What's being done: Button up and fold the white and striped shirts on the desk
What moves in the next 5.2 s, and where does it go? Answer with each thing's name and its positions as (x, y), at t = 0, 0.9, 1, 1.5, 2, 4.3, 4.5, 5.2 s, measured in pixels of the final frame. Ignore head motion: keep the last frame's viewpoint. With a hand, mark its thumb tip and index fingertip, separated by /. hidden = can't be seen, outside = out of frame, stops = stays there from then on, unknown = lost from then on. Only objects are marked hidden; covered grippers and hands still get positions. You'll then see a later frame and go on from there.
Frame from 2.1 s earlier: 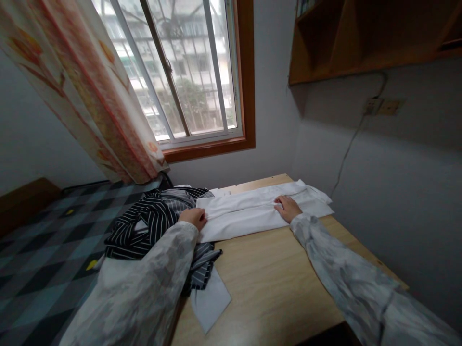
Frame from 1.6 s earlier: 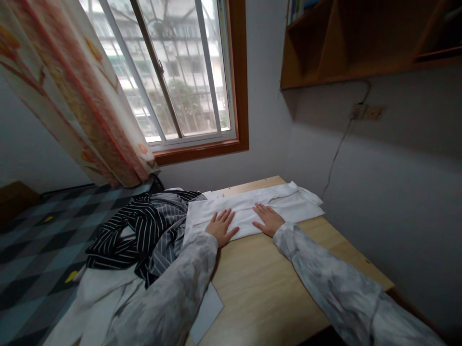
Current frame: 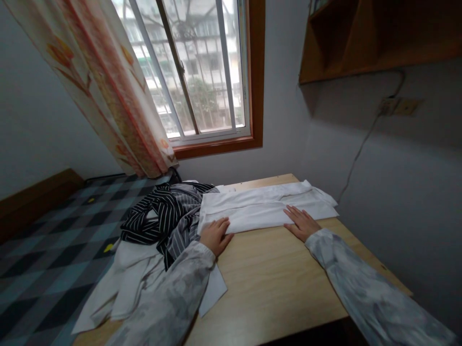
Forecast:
white collared shirt: (266, 206) (263, 207) (263, 206) (265, 207) (266, 208) (276, 201) stops
left hand: (232, 234)/(232, 225) (260, 239)/(258, 219) (257, 240)/(256, 222) (241, 237)/(238, 225) (238, 241)/(233, 233) (252, 195)/(250, 199) (256, 217)/(245, 204) (253, 228)/(252, 215)
right hand: (286, 224)/(282, 211) (264, 228)/(259, 213) (261, 229)/(257, 214) (283, 226)/(283, 209) (308, 224)/(309, 211) (258, 213)/(255, 204) (258, 213)/(254, 206) (260, 210)/(257, 212)

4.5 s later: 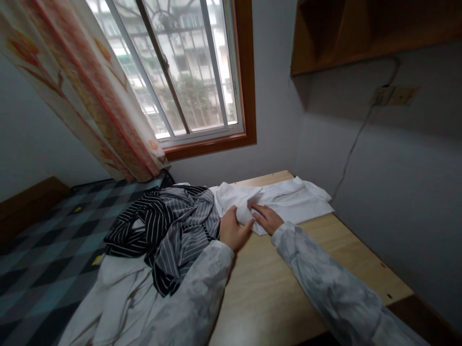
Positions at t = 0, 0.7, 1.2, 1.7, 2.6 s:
white collared shirt: (271, 203) (270, 203) (271, 203) (270, 206) (276, 214)
left hand: (251, 220)/(239, 206) (249, 231)/(247, 217) (247, 233)/(249, 227) (250, 244)/(249, 236) (232, 208)/(232, 209)
right hand: (253, 215)/(249, 208) (254, 212)/(253, 214) (263, 208)/(261, 210) (263, 216)/(262, 214) (273, 220)/(272, 215)

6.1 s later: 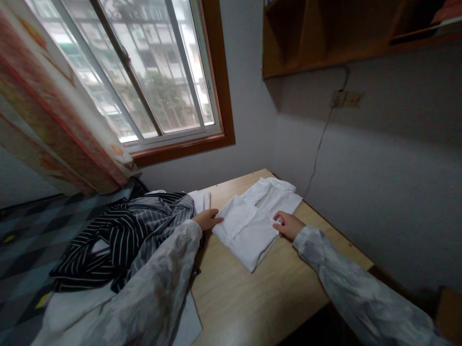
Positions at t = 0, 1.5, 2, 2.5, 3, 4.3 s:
white collared shirt: (256, 219) (255, 225) (253, 231) (253, 231) (254, 217) (262, 216)
left hand: (224, 219)/(218, 220) (248, 264)/(240, 232) (245, 267)/(236, 233) (246, 283)/(238, 235) (227, 268)/(237, 248) (219, 256)/(233, 234)
right hand: (274, 226)/(273, 222) (264, 230)/(263, 212) (239, 224)/(234, 211) (247, 214)/(243, 201) (237, 231)/(232, 215) (233, 226)/(232, 209)

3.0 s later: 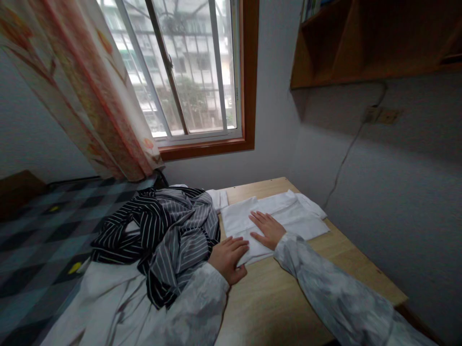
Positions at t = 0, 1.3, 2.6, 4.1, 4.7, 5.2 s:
white collared shirt: (271, 222) (279, 223) (273, 224) (278, 217) (264, 221) (259, 222)
left hand: (240, 268)/(251, 250) (233, 255)/(249, 236) (235, 218)/(234, 216) (280, 252)/(280, 227) (236, 241)/(246, 232) (268, 259)/(277, 240)
right hand: (252, 233)/(248, 217) (248, 228)/(248, 211) (272, 230)/(270, 214) unknown

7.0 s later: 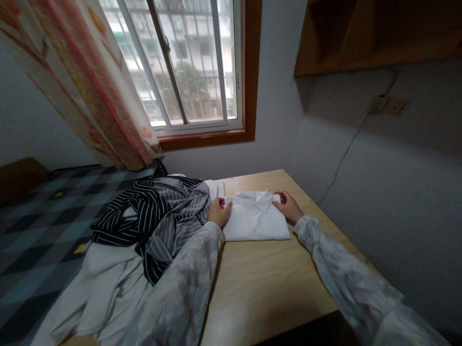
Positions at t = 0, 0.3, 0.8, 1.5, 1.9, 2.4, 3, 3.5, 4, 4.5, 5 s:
left hand: (230, 203)/(225, 202) (230, 204)/(225, 202) (224, 201)/(223, 204) (220, 203)/(219, 202) (217, 203)/(217, 202) (217, 203)/(217, 202) (252, 227)/(252, 212) (255, 239)/(257, 219) (237, 207)/(236, 197) (239, 207)/(243, 206) (241, 207)/(241, 198)
right hand: (272, 202)/(274, 195) (269, 195)/(272, 190) (269, 199)/(266, 201) (267, 194)/(271, 197) (279, 224)/(276, 206) (279, 228)/(278, 219) (277, 220)/(270, 213) (262, 211)/(262, 196) (271, 206)/(271, 192) (258, 206)/(258, 193) (256, 211)/(255, 194)

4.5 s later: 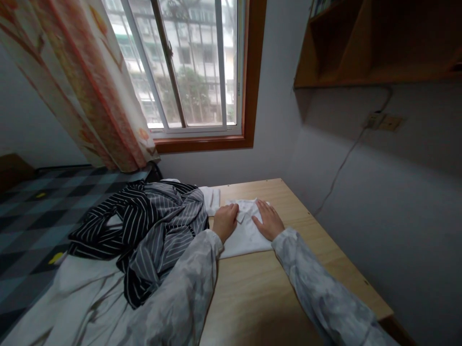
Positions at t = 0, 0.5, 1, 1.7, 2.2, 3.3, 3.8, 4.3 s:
white collared shirt: (247, 228) (245, 229) (247, 230) (255, 225) (274, 201) (272, 203) (272, 203) hidden
black and white striped shirt: (143, 233) (143, 233) (143, 233) (143, 233) (143, 233) (148, 246) (151, 246) (200, 242)
left hand: (235, 217)/(239, 216) (237, 217)/(237, 207) (242, 228)/(239, 211) (244, 252)/(240, 227) (246, 248)/(244, 227) (136, 236)/(139, 234) (114, 239)/(113, 252) (154, 244)/(142, 262)
right hand: (254, 217)/(256, 202) (252, 222)/(252, 204) (253, 224)/(258, 208) (262, 253)/(258, 230) (280, 217)/(276, 205) (213, 225)/(217, 212) (214, 193)/(215, 193) (306, 172)/(303, 172)

